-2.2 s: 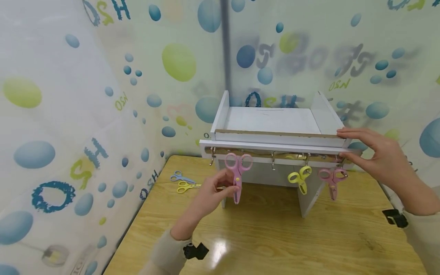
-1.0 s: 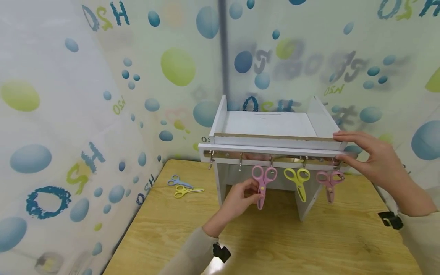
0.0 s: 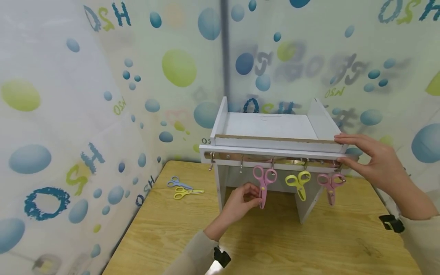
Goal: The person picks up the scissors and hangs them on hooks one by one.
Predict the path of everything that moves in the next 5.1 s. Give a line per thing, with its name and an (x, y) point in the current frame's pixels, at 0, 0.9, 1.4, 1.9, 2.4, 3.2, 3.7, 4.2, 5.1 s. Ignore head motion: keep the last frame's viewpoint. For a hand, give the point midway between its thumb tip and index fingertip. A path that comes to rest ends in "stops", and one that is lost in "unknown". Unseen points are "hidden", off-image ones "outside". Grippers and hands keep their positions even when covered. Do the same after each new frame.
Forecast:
left hand: (258, 197) (251, 198) (225, 198) (203, 195) (191, 193) (186, 194) (188, 194) (187, 196) (187, 200)

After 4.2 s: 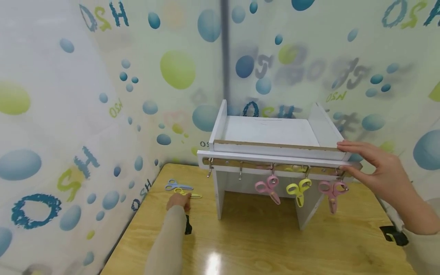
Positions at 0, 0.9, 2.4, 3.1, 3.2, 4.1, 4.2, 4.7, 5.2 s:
yellow scissors: (186, 195) (187, 202) (177, 169) (191, 161) (194, 162) (231, 189) (233, 191) (235, 191) (235, 188)
left hand: (185, 200) (184, 204) (181, 179) (198, 175) (201, 177) (232, 208) (233, 209) (234, 209) (231, 211)

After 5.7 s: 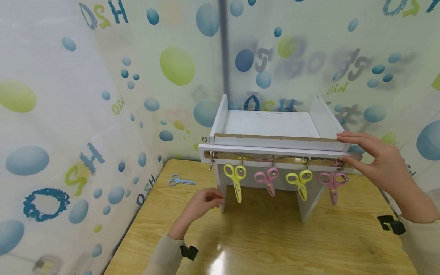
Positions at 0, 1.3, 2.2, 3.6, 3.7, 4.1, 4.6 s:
light blue scissors: (180, 180) (180, 180) (180, 180) (190, 171) (187, 172) (187, 169) (180, 156)
left hand: (220, 200) (190, 192) (178, 185) (178, 187) (179, 187) (178, 179) (178, 161)

